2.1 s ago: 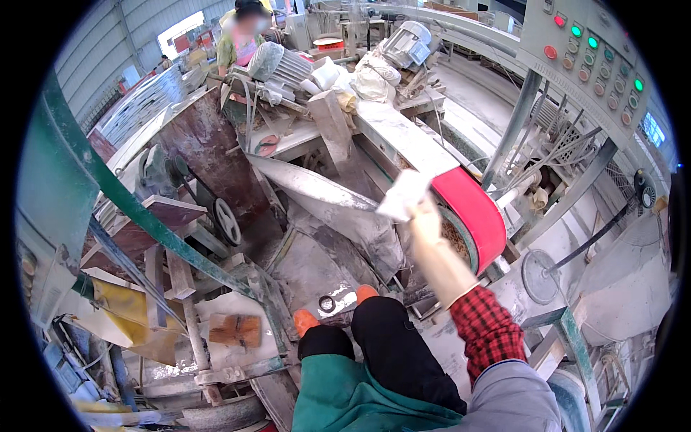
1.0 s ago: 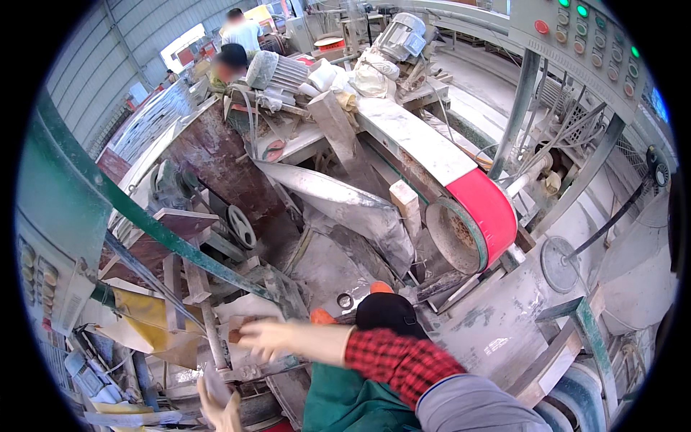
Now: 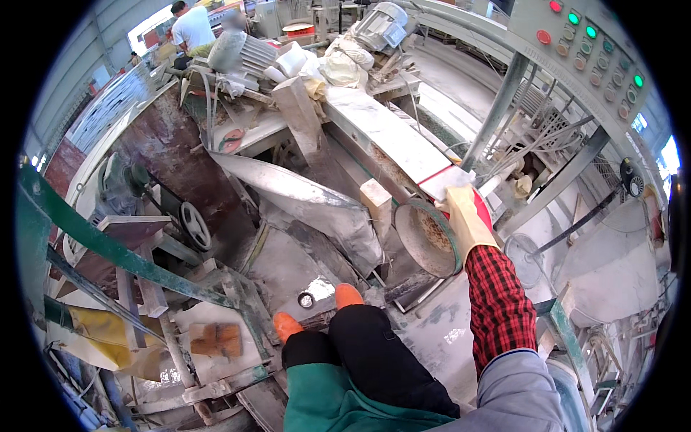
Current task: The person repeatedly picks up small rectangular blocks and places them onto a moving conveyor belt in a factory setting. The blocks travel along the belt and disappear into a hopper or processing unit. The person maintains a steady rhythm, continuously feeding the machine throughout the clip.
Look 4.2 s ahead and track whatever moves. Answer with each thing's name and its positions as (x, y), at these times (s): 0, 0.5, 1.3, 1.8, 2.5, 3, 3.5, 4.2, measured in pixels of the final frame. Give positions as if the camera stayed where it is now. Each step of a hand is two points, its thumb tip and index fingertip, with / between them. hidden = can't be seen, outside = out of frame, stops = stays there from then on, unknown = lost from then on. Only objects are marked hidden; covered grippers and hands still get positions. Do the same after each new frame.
small white rectangular tile: hidden hidden (221, 317) (458, 198) hidden hidden hidden hidden
left hand: outside outside (216, 404)/(183, 383) outside outside outside outside outside
right hand: (445, 196)/(447, 195) (325, 230)/(320, 221) (242, 319)/(237, 287) (460, 203)/(469, 192) (362, 217)/(357, 211) (296, 296)/(291, 288) (296, 300)/(292, 292) (299, 300)/(295, 293)

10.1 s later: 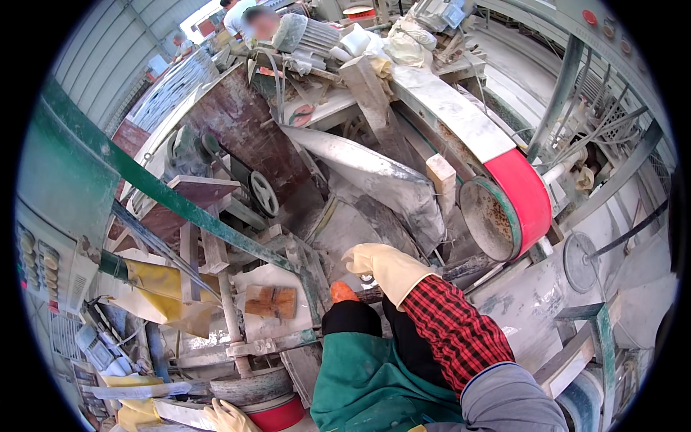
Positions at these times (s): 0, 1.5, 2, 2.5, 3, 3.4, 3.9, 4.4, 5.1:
small white rectangular tile: hidden (442, 170) (513, 158) hidden hidden hidden hidden hidden hidden
small white rectangular tile: hidden hidden hidden hidden (224, 320) (477, 174) (505, 171) hidden hidden
left hand: (222, 401)/(211, 399) (207, 391)/(187, 387) (210, 410)/(197, 405) (209, 405)/(196, 397) (255, 358)/(217, 332) (204, 391)/(190, 383) (212, 399)/(202, 397) (216, 398)/(204, 396) (194, 403)/(187, 402)
right hand: (350, 266)/(345, 259) (437, 185)/(455, 159) (510, 164)/(515, 155) (352, 233)/(348, 225) (246, 335)/(240, 304) (476, 184)/(492, 163) (510, 186)/(514, 181) (401, 193)/(398, 188) (371, 263)/(363, 254)

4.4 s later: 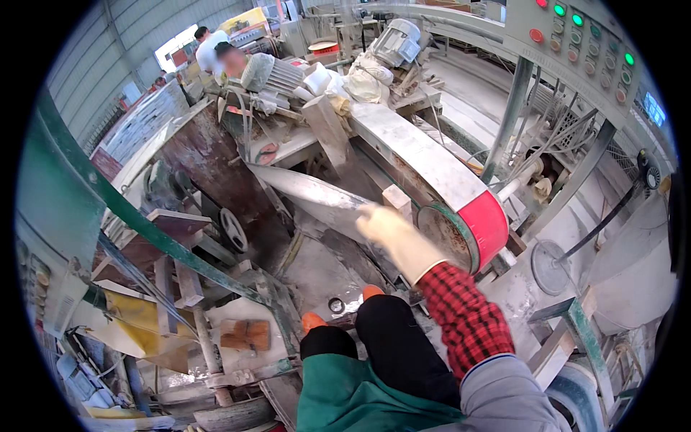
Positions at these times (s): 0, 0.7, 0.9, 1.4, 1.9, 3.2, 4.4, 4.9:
left hand: (200, 426)/(188, 424) (178, 431)/(172, 431) (179, 428)/(173, 429) (183, 428)/(176, 428) (186, 431)/(178, 431) unknown
right hand: (366, 222)/(363, 217) (342, 290)/(335, 283) (336, 294)/(331, 284) (336, 294)/(329, 285) stops

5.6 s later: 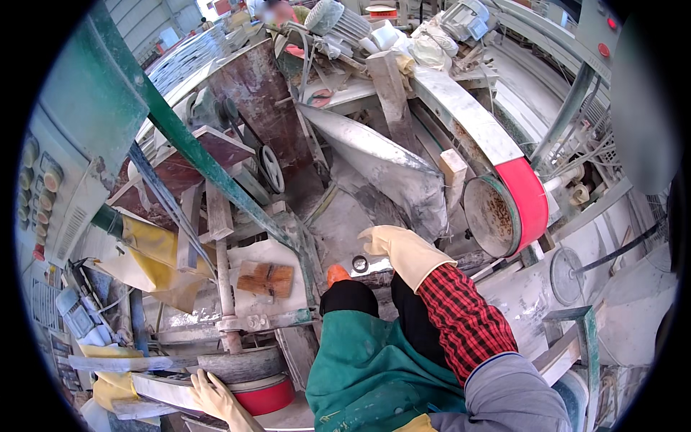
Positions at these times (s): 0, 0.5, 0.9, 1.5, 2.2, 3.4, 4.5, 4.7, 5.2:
small white rectangular tile: hidden hidden hidden hidden (201, 400) (513, 165) hidden hidden hidden
small white rectangular tile: hidden hidden hidden hidden hidden hidden (247, 269) (377, 189) (518, 173)
left hand: (209, 376)/(198, 373) (214, 376)/(202, 372) (220, 379)/(205, 371) (219, 381)/(203, 375) (214, 391)/(188, 383) (202, 389)/(177, 380) (278, 316)/(245, 280) (243, 333)/(220, 308) (195, 380)/(180, 376)
right hand: (369, 247)/(360, 236) (368, 247)/(360, 236) (367, 246)/(359, 234) (370, 242)/(362, 230) (362, 242)/(355, 230) (512, 169)/(521, 159) (255, 294)/(255, 264) (381, 194)/(401, 166) (515, 177)/(534, 175)

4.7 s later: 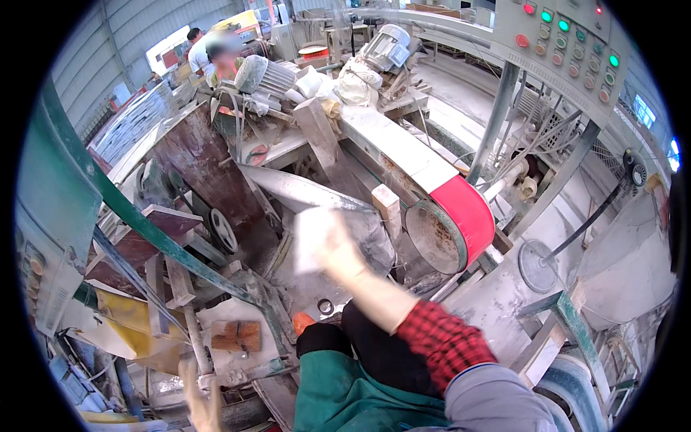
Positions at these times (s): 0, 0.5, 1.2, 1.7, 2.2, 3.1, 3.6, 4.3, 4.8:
small white rectangular tile: (313, 240) (456, 190) hidden hidden hidden hidden hidden hidden hidden
left hand: (219, 387)/(195, 367) outside outside outside outside outside outside outside outside
right hand: (317, 244)/(332, 214) (453, 195)/(473, 187) (357, 220)/(354, 210) (318, 292)/(312, 280) (319, 295)/(313, 287) (318, 297)/(310, 290) stops

